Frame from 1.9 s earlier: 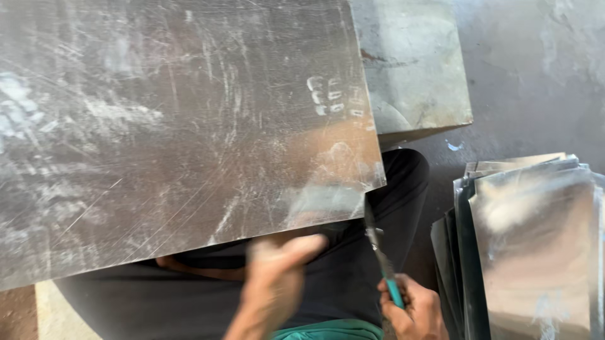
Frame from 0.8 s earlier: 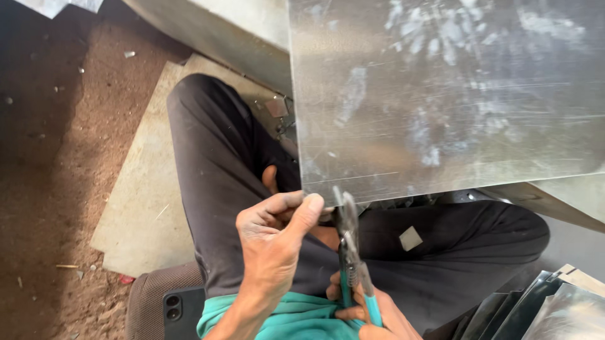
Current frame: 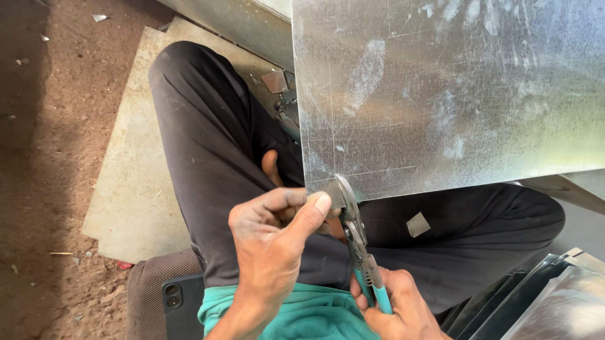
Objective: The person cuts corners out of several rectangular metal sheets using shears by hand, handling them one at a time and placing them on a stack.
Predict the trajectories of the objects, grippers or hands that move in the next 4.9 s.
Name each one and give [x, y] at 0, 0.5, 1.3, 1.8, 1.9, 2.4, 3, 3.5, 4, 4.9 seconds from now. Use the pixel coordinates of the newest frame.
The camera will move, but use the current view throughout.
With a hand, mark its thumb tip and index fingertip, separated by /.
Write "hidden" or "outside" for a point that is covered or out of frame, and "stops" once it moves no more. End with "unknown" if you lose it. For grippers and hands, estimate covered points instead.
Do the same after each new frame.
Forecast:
scratched silver metal sheet: [482, 71] [501, 61] [436, 103] [414, 81] [430, 79] [381, 51] [491, 49] [535, 81] [533, 91] [422, 55]
teal-handled metal shears: [360, 247] [383, 270] [438, 284] [464, 283] [462, 277] [467, 289] [416, 272] [379, 256] [386, 260] [448, 297]
left hand: [323, 199]/[327, 198] [335, 148]/[347, 167] [483, 237]/[479, 232] [477, 233]/[470, 221] [486, 229]/[476, 220] [515, 227]/[496, 220] [299, 178]/[305, 182] [372, 206]/[368, 197] [376, 205]/[374, 195] [481, 224]/[470, 234]
right hand: [376, 310]/[361, 298] [425, 333]/[388, 306] outside/[429, 297] [466, 319]/[479, 304] [475, 316]/[484, 312] [448, 329]/[443, 311] [410, 315]/[404, 304] [394, 333]/[359, 282] [398, 330]/[384, 284] outside/[416, 326]

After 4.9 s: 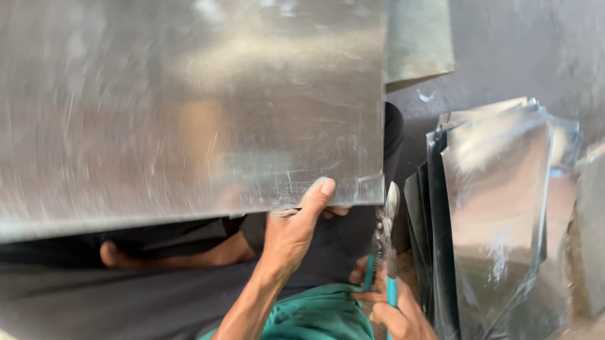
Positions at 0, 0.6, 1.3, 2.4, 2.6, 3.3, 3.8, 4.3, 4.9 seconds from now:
scratched silver metal sheet: [161, 99] [215, 104] [111, 86] [107, 72] [5, 63] outside hidden hidden hidden
teal-handled metal shears: [385, 247] [372, 236] [366, 254] hidden hidden hidden hidden hidden hidden
left hand: [325, 190]/[332, 199] [353, 187]/[351, 175] [346, 176]/[346, 185] [139, 220]/[165, 214] [75, 238]/[97, 238] outside unknown
right hand: [380, 310]/[370, 291] [371, 292]/[352, 252] [377, 276]/[384, 248] [325, 155]/[323, 140] [249, 175]/[251, 156] [23, 220]/[30, 199] unknown

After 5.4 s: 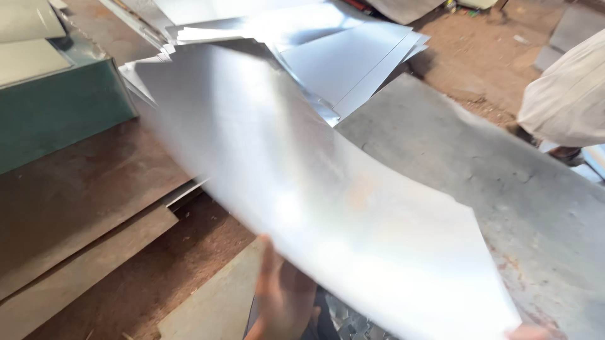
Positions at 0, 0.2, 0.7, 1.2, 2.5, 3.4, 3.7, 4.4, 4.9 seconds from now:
scratched silver metal sheet: [321, 198] [340, 223] [290, 135] [248, 99] [259, 89] stops
pale green metal sheet with white strip: hidden hidden hidden hidden [35, 296] [29, 229] [186, 168] [439, 246] [468, 242]
left hand: [272, 231]/[304, 212] [294, 267]/[291, 249] [287, 178]/[277, 167] [234, 138]/[228, 136] outside outside [17, 214]/[46, 215] [406, 295]/[411, 309] outside
right hand: [550, 295]/[524, 277] [480, 310]/[475, 294] [333, 161]/[331, 161] [344, 221]/[340, 215] [187, 275]/[199, 266] [175, 115]/[170, 147] [283, 101]/[282, 106] outside outside

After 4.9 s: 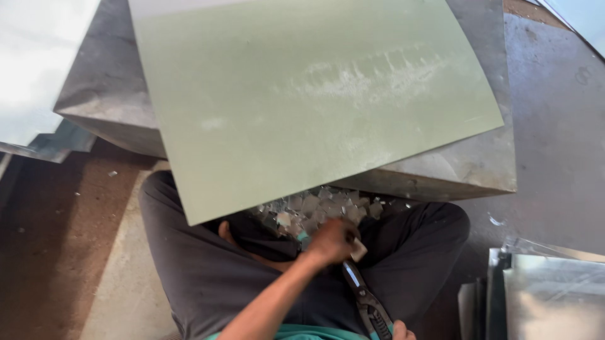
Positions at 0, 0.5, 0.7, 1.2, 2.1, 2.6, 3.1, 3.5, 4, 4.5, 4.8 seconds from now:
teal-handled metal shears: [370, 307] [367, 281] [353, 279] [366, 304] [352, 279] [359, 273] [326, 266] [297, 249] [304, 248] [301, 245] [336, 279]
pale green metal sheet with white strip: [317, 90] [317, 90] [317, 90] [317, 90] [317, 90] [330, 83] [338, 87] [332, 106] [331, 114] [339, 100] [319, 113]
small square metal offcut: [357, 249] [304, 242] stops
left hand: [357, 247]/[356, 228] [329, 247]/[357, 272] [329, 255]/[355, 289] [351, 297]/[359, 322] [311, 264]/[299, 257] [198, 214]/[204, 209] [245, 205]/[252, 202] [244, 202]/[253, 202] [246, 205]/[254, 204] [243, 137]/[244, 172] [257, 173]/[268, 181]
right hand: [374, 317]/[375, 310] [367, 327]/[374, 319] [362, 318]/[369, 312] [380, 295]/[380, 289] [339, 320]/[336, 307] [368, 309]/[359, 301] [336, 295]/[321, 292] [300, 302]/[292, 264] [309, 297]/[298, 285] [309, 292]/[309, 291] [362, 329]/[351, 311]

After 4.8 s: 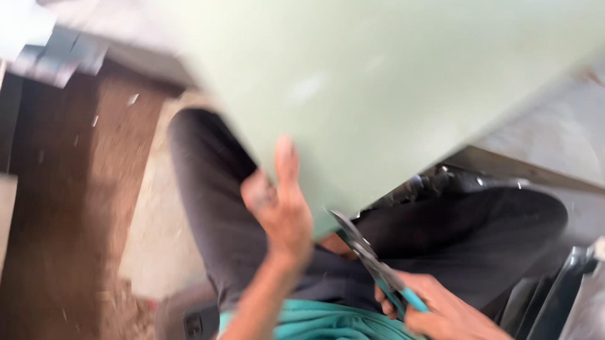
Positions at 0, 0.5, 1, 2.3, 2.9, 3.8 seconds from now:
teal-handled metal shears: [373, 264] [393, 285] [390, 284] [407, 275] [369, 246] [370, 239]
pale green metal sheet with white strip: [378, 61] [304, 112] [321, 121] [384, 80] [445, 77] [446, 74]
left hand: [299, 155]/[310, 162] [404, 218]/[401, 218] [407, 228]/[406, 229] [248, 203]/[256, 200] [325, 191]/[332, 189] [329, 153]/[325, 177]
right hand: [406, 321]/[389, 299] outside/[374, 297] outside/[372, 315] [408, 311]/[406, 303] [365, 317]/[358, 259] [365, 289]/[365, 290]

